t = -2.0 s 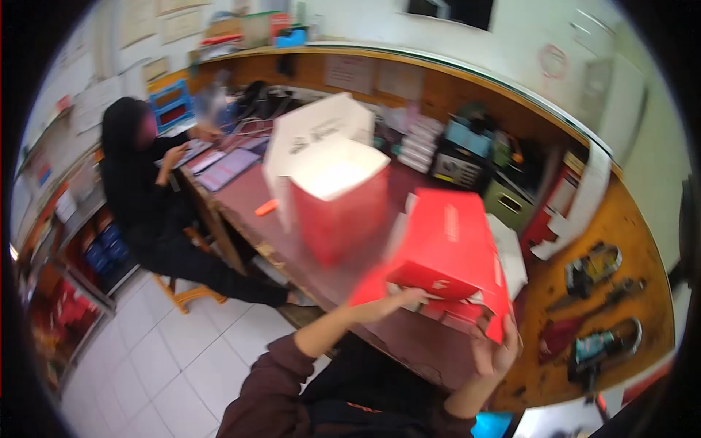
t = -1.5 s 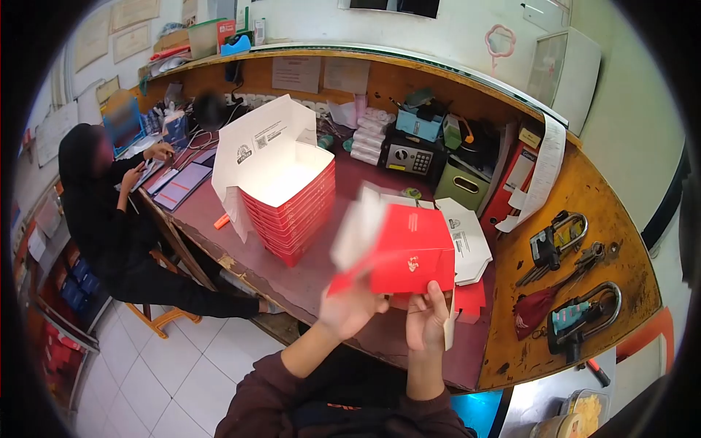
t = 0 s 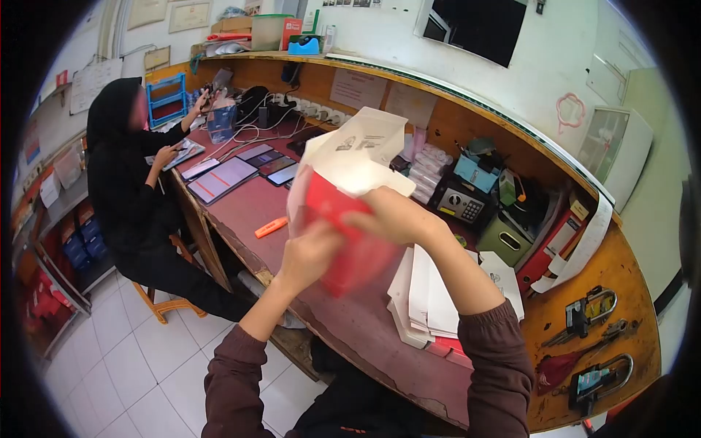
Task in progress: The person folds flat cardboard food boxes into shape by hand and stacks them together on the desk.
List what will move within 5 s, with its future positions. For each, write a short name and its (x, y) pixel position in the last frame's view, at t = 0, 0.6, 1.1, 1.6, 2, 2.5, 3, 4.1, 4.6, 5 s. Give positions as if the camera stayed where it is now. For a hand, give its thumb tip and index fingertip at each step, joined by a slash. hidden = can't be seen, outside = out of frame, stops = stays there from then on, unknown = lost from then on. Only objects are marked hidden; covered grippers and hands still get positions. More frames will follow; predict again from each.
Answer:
red and white cardboard food box: (350, 186) (346, 188) (352, 190) (354, 192) (363, 195) stops
red and white cardboard food box: (444, 293) (444, 293) (444, 293) (444, 293) (444, 293) (464, 291) (474, 279) (491, 322) (504, 336) (491, 325)
left hand: (336, 244)/(337, 239) (336, 243)/(339, 240) (341, 249)/(348, 244) (324, 236)/(327, 221) (367, 250)/(354, 229) (462, 341)/(474, 315) (472, 266)/(466, 272) (470, 324)/(491, 311) (480, 343)/(478, 325) (480, 351)/(473, 328)
right hand: (350, 226)/(366, 220) (348, 229)/(361, 223) (334, 212)/(347, 212) (342, 213)/(347, 220) (426, 210)/(428, 194) outside outside (520, 365)/(528, 351) (480, 369)/(503, 356) (467, 373)/(490, 352)

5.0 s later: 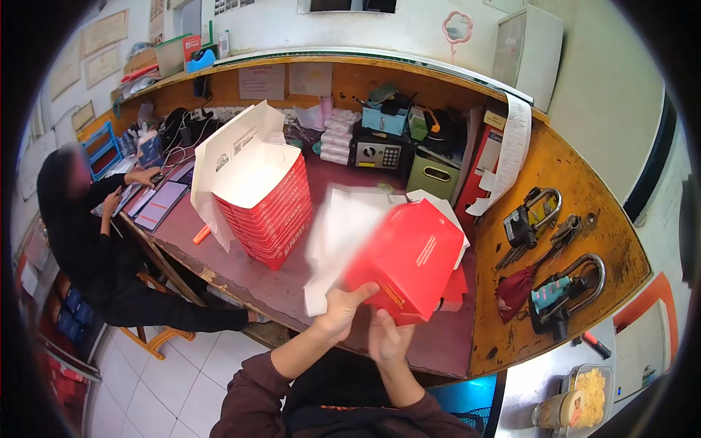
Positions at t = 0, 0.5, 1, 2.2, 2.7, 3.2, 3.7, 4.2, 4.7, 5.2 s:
red and white cardboard food box: (400, 257) (415, 262) (380, 266) (387, 253) (388, 255) (376, 260) (370, 255) (224, 162) (226, 163) (236, 156)
left hand: (376, 285)/(371, 264) (348, 258)/(368, 259) (309, 254)/(345, 258) (376, 290)/(377, 273) (381, 288)/(381, 268) (355, 283)/(356, 279) (331, 267)/(320, 249) (231, 225)/(230, 208) (232, 212)/(234, 207) (220, 211)/(223, 196)
right hand: (377, 312)/(401, 285) (366, 309)/(376, 294) (450, 292)/(441, 275) (432, 281)/(437, 269) (418, 284)/(424, 276) (394, 288)/(420, 267) (337, 293)/(346, 259) (233, 204)/(242, 197) (246, 203)/(256, 193) (229, 185)/(232, 183)

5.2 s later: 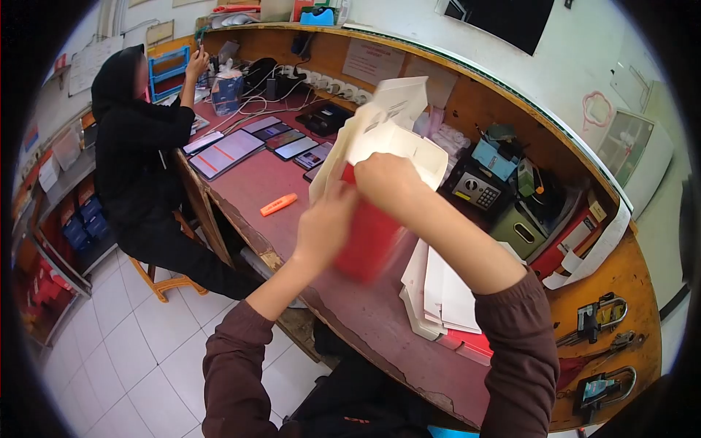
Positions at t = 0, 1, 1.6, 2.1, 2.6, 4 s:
red and white cardboard food box: (389, 153) (397, 169) (404, 170) stops
red and white cardboard food box: (455, 290) (455, 290) (488, 279) (505, 282) (512, 328) (491, 345)
left hand: (342, 208)/(352, 193) (430, 271)/(432, 238) (498, 286)/(490, 289) (515, 325)/(519, 290) (516, 307)/(539, 312) (490, 402)/(497, 361)
right hand: (369, 184)/(371, 182) (483, 145)/(461, 148) (490, 343)/(473, 345) (548, 357)/(545, 350) (540, 371)/(547, 356) (512, 382)/(524, 367)

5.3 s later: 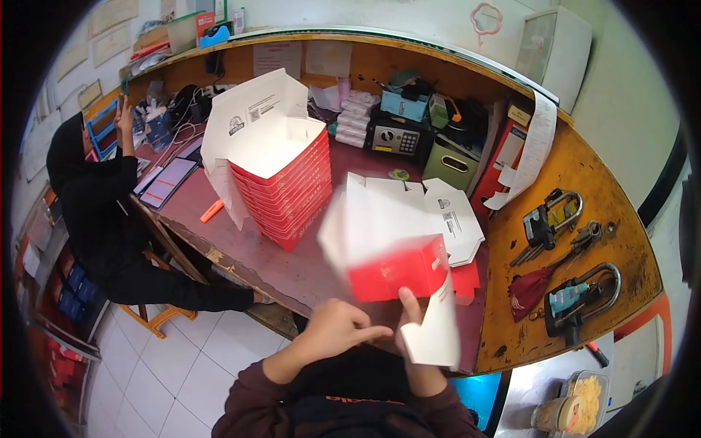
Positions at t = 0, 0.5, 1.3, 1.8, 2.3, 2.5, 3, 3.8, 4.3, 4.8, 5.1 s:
red and white cardboard food box: (394, 263) (288, 141) (247, 133) (255, 126) (264, 136) (265, 139) (271, 137) stops
red and white cardboard food box: (416, 214) (416, 214) (416, 214) (416, 214) (416, 214) (416, 214) (401, 216) (416, 188) (417, 245) (459, 260) (406, 279)
left hand: (382, 322)/(369, 326) (274, 201)/(275, 187) (251, 181)/(254, 176) (234, 176)/(236, 165) (267, 183)/(244, 158) (274, 186)/(249, 169) (387, 258)/(392, 224) (386, 216)/(386, 202) (390, 252)/(406, 234) (393, 249)/(411, 245) (347, 236)/(365, 236)
right hand: (397, 295)/(428, 263) (303, 220)/(311, 204) (265, 167)/(273, 159) (245, 165)/(248, 160) (289, 115)/(306, 116) (292, 114)/(310, 119) (424, 202)/(392, 201) (413, 276)/(405, 273) (464, 286)/(468, 275) (394, 310)/(427, 282) (481, 311)/(460, 286)

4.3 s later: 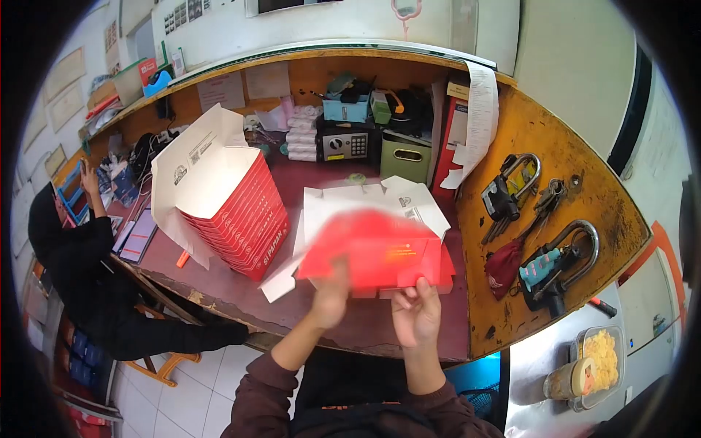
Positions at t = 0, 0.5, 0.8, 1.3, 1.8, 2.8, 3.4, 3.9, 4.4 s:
red and white cardboard food box: (367, 250) (415, 254) (367, 284) (389, 268) (349, 233) (363, 259) (202, 166) (167, 168) (176, 178)
left hand: (337, 263)/(353, 241) (337, 261)/(359, 251) (296, 256)/(316, 251) (340, 311)/(363, 283) (330, 287)/(327, 268) (343, 319)/(329, 306) (208, 240)/(197, 220) (196, 224)/(197, 219) (194, 223)/(194, 220)
right hand: (420, 281)/(423, 269) (358, 318)/(384, 284) (451, 300)/(424, 279) (411, 302)/(420, 279) (432, 277)/(418, 264) (366, 286)/(389, 253) (220, 231)/(227, 219) (177, 192)/(185, 181) (193, 202)/(200, 189)

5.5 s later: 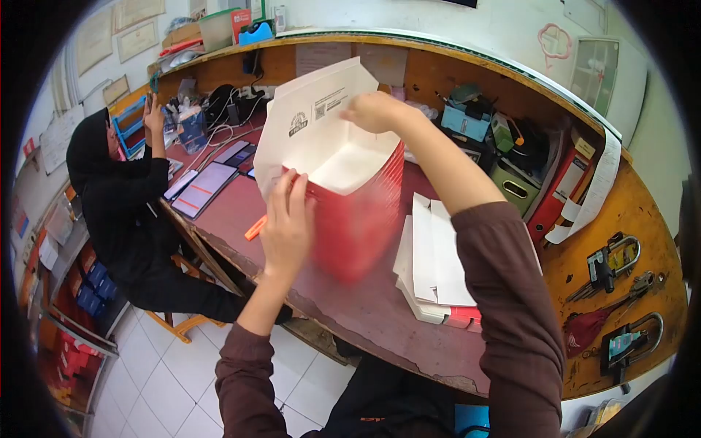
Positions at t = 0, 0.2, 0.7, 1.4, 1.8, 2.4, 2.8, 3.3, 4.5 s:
red and white cardboard food box: (334, 153) (335, 151) (351, 145) stops
red and white cardboard food box: (440, 254) (440, 254) (440, 254) (492, 221) (469, 253) (514, 282) (507, 306) (543, 317) (535, 323)
left hand: (315, 203)/(306, 177) (356, 208)/(324, 167) (397, 245)/(385, 214) (463, 235)/(468, 233) (494, 303)/(493, 272) (523, 341)/(526, 326) (518, 338)/(522, 318) (524, 348)/(515, 310) (510, 359)/(511, 339)
right hand: (335, 122)/(348, 129) (361, 116)/(372, 120) (452, 103)/(435, 104) (479, 318)/(462, 320) (553, 318)/(548, 304) (550, 346)/(560, 340) (552, 350)/(560, 343) (537, 366)/(564, 344) (544, 348)/(557, 332)

